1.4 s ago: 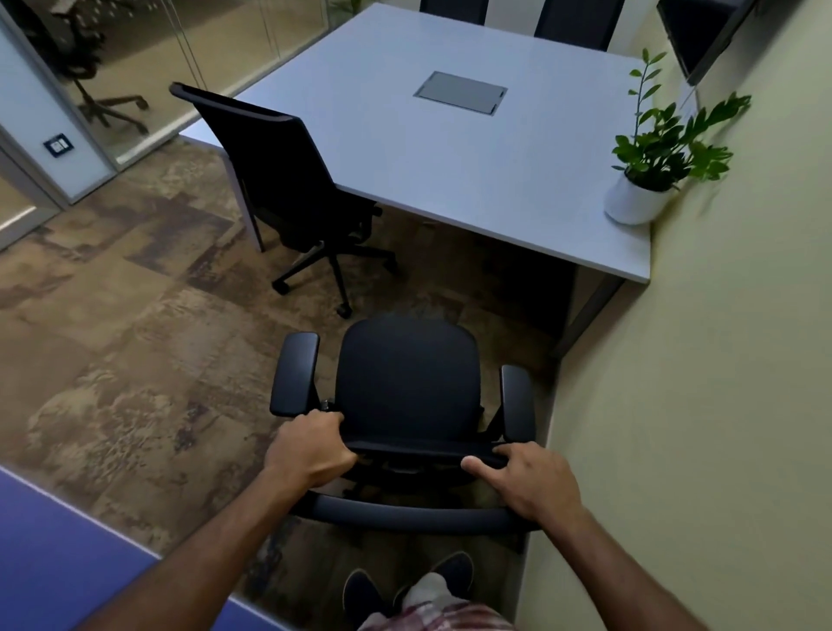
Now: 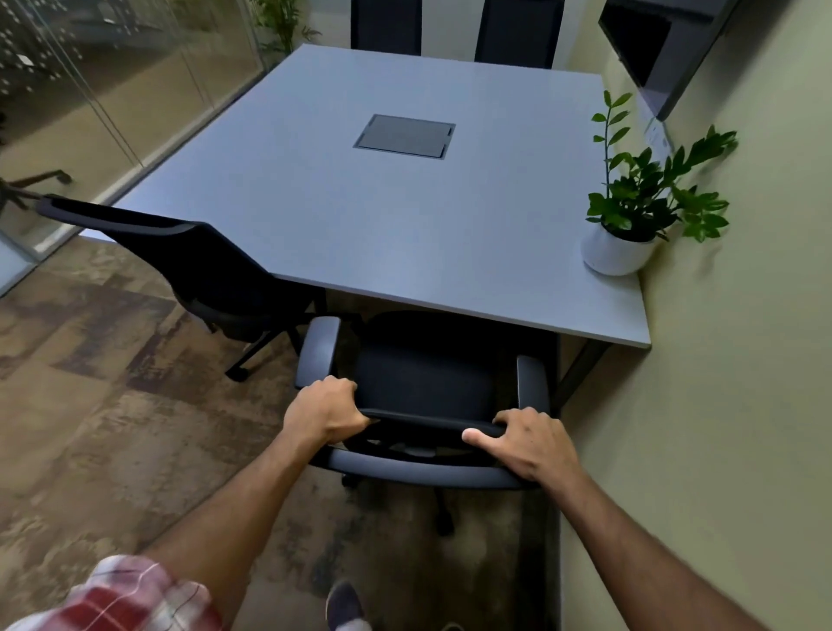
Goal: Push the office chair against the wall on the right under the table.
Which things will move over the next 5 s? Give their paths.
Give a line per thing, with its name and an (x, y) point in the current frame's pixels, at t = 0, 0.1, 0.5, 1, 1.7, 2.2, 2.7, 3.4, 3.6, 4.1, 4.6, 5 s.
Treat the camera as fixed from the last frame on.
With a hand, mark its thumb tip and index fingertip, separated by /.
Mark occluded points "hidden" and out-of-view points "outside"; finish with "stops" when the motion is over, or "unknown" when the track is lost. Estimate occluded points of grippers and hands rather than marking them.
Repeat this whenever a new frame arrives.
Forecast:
black office chair with armrests: (424, 406) (425, 394) (434, 343) (446, 342) (442, 358) (414, 343) (413, 344) (422, 362) (423, 365) (408, 338) (439, 358) (438, 358)
left hand: (376, 411)/(356, 403) (380, 391)/(361, 385) (415, 338)/(395, 330) (420, 335)/(401, 338) (413, 357)/(392, 359) (350, 282)/(345, 276) (351, 300)/(351, 284) (349, 344)/(354, 327) (349, 338)/(354, 322) (358, 308)/(362, 298) (386, 348)/(364, 355) (376, 338)/(362, 349)
right hand: (460, 431)/(493, 421) (460, 410)/(492, 403) (478, 327)/(502, 333) (492, 329)/(514, 334) (492, 350)/(513, 358) (391, 280)/(387, 305) (348, 287)/(344, 299) (358, 338)/(343, 349) (355, 328)/(345, 343) (421, 296)/(431, 327) (492, 368)/(507, 371) (486, 369)/(505, 369)

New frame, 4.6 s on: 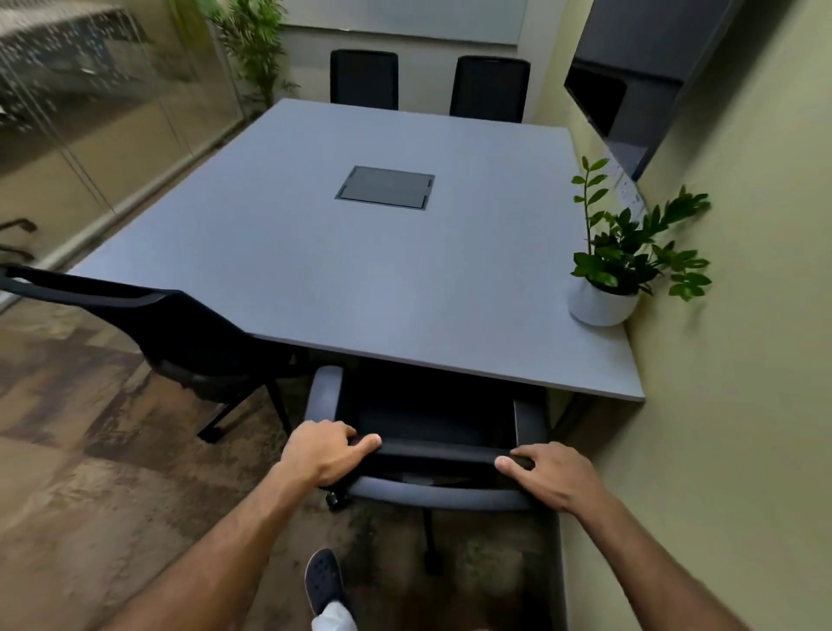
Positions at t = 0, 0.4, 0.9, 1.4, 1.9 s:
black office chair with armrests: (435, 440) (436, 441) (437, 394) (454, 355) (460, 349)
left hand: (379, 435)/(354, 438) (368, 426)/(351, 434) (382, 361)/(373, 368) (398, 316)/(386, 339) (404, 291)/(396, 312)
right hand: (496, 458)/(509, 451) (489, 459)/(507, 449) (486, 393)/(502, 394) (506, 338)/(519, 351) (517, 305)/(519, 339)

